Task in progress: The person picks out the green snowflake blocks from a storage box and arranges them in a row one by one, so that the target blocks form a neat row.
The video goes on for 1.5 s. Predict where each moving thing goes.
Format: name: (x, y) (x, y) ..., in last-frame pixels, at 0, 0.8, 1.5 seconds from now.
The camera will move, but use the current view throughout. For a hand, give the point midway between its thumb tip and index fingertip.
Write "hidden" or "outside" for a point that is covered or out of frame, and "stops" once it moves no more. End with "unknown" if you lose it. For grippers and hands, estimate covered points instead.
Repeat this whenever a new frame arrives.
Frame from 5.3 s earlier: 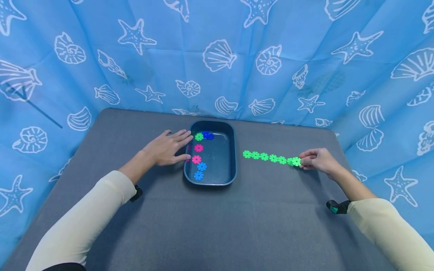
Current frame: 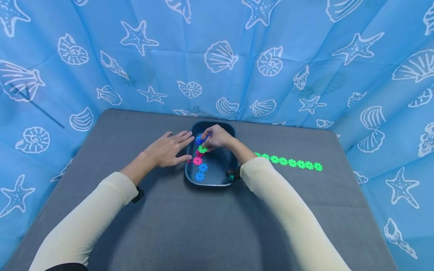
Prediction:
green snowflake block: (202, 149) (245, 161) (303, 164)
right hand: (206, 143) (250, 155) (311, 161)

